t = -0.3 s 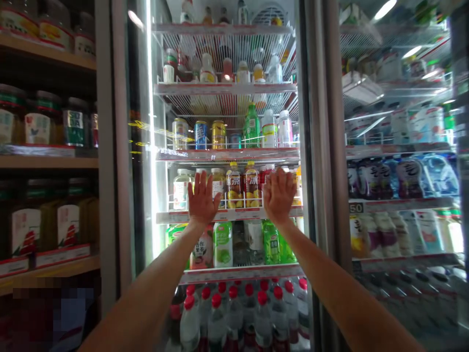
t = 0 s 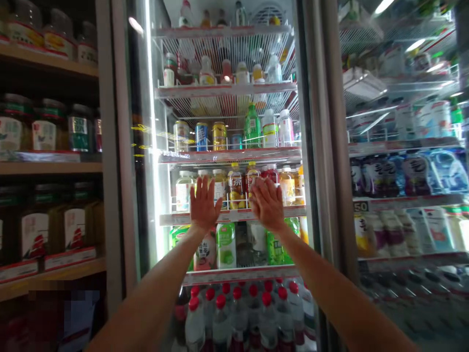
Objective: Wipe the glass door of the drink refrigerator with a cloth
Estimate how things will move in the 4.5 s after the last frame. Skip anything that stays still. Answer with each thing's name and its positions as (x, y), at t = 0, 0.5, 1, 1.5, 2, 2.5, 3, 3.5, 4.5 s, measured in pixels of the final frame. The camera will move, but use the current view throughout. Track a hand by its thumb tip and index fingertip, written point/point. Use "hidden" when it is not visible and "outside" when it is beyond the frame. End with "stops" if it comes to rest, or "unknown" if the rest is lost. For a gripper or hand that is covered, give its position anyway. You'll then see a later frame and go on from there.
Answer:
small grey cloth: (262, 194) (251, 210) (249, 220) (263, 231) (265, 241) (275, 251) (288, 251) (290, 240) (295, 244)
right hand: (254, 200)/(254, 185) (245, 214)/(242, 199) (241, 222)/(239, 207) (254, 233)/(254, 216) (256, 242)/(257, 225) (264, 253)/(264, 236) (274, 252)/(276, 235) (277, 240)/(281, 223) (281, 242)/(285, 226)

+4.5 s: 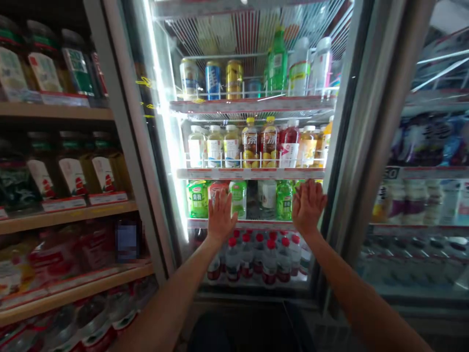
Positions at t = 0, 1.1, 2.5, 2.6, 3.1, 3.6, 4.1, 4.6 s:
small grey cloth: (306, 200) (308, 213) (320, 184) (318, 179) (325, 176) (308, 178) (262, 178) (241, 187)
left hand: (235, 211)/(231, 193) (241, 214)/(231, 193) (232, 206)/(228, 188) (233, 200)/(225, 181) (235, 200)/(226, 179) (235, 201)/(227, 180) (212, 205)/(202, 187) (198, 216)/(192, 198)
right hand: (291, 198)/(299, 184) (294, 212)/(303, 198) (304, 184)/(314, 168) (302, 179)/(312, 164) (310, 175)/(321, 159) (291, 182)/(299, 165) (254, 187)/(252, 171) (234, 200)/(226, 187)

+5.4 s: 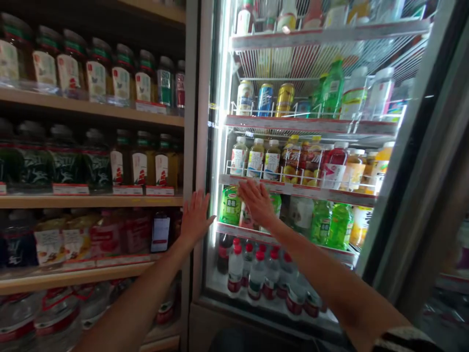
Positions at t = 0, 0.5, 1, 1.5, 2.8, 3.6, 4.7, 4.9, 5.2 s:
small grey cloth: (252, 196) (229, 190) (221, 222) (262, 209) (308, 232) (351, 237) (378, 195) (373, 185) (362, 187)
left hand: (213, 214)/(209, 194) (201, 209)/(197, 191) (190, 211)/(187, 193) (220, 217)/(219, 199) (273, 222)/(275, 201) (291, 215)/(293, 194) (281, 198)/(277, 180) stops
right hand: (245, 204)/(237, 191) (223, 196)/(214, 188) (216, 225)/(207, 219) (254, 218)/(245, 207) (301, 237)/(294, 224) (336, 233)/(342, 219) (363, 194)/(370, 178) (356, 186)/(366, 170) (348, 187)/(352, 171)

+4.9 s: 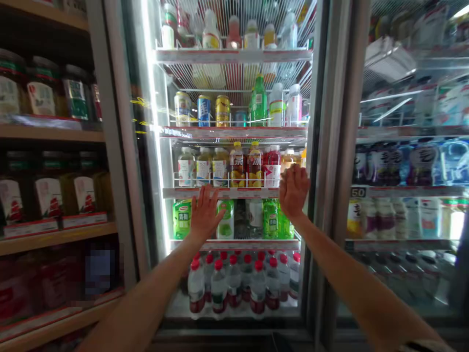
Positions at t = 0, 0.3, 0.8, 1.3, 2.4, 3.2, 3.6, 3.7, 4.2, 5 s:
small grey cloth: (292, 183) (285, 185) (286, 185) (277, 186) (267, 183) (247, 188) (257, 169) (247, 187) (232, 198) (221, 176)
left hand: (223, 207)/(218, 190) (223, 209)/(218, 190) (223, 211)/(218, 191) (223, 212)/(218, 191) (225, 215)/(218, 192) (224, 215)/(218, 193) (223, 217)/(217, 195) (219, 216)/(215, 195) (202, 205)/(191, 185) (188, 200)/(180, 181)
right hand: (281, 185)/(285, 171) (276, 187)/(277, 173) (276, 187)/(277, 172) (270, 188)/(269, 173) (258, 184)/(255, 170) (242, 193)/(234, 181) (248, 178)/(244, 164) (242, 193)/(233, 181) (227, 200)/(217, 190) (213, 185)/(205, 172)

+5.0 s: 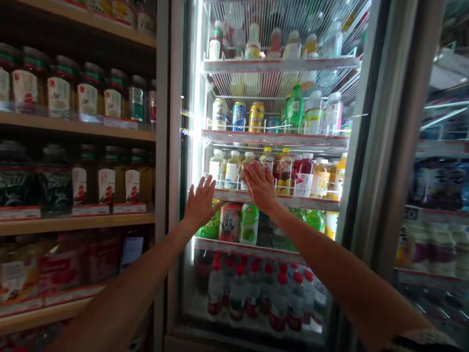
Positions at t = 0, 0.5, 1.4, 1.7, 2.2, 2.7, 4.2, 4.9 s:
small grey cloth: (256, 180) (235, 194) (204, 194) (192, 183) (221, 170) (250, 177) (338, 179) (338, 154)
left hand: (221, 200)/(215, 181) (216, 191)/(214, 171) (180, 188)/(181, 167) (166, 188)/(171, 167) (184, 182)/(188, 160) (221, 179)/(223, 159) (252, 184)/(246, 156) unknown
right hand: (246, 188)/(240, 175) (230, 198)/(219, 186) (198, 194)/(189, 188) (185, 191)/(177, 182) (212, 177)/(204, 169) (242, 181)/(235, 169) (326, 178)/(322, 166) (323, 156)/(322, 143)

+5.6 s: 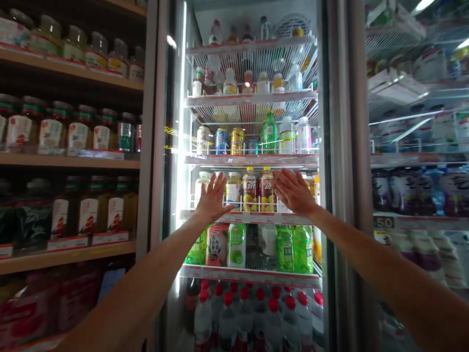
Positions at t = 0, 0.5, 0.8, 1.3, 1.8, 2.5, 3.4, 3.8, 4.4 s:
small grey cloth: (288, 187) (292, 181) (284, 195) (301, 192) (306, 181) (276, 196) (270, 195) (267, 186) (221, 166)
left hand: (235, 203)/(226, 177) (234, 204)/(226, 177) (234, 204)/(226, 177) (234, 204)/(226, 178) (233, 204)/(226, 177) (234, 204)/(226, 178) (234, 203)/(227, 178) (269, 191)/(269, 177) (233, 165)/(230, 152)
right hand: (279, 187)/(272, 175) (280, 182)/(276, 170) (276, 192)/(271, 180) (292, 189)/(290, 175) (291, 183)/(291, 169) (270, 198)/(261, 187) (261, 196)/(256, 180) (281, 182)/(288, 161) (278, 182)/(278, 166)

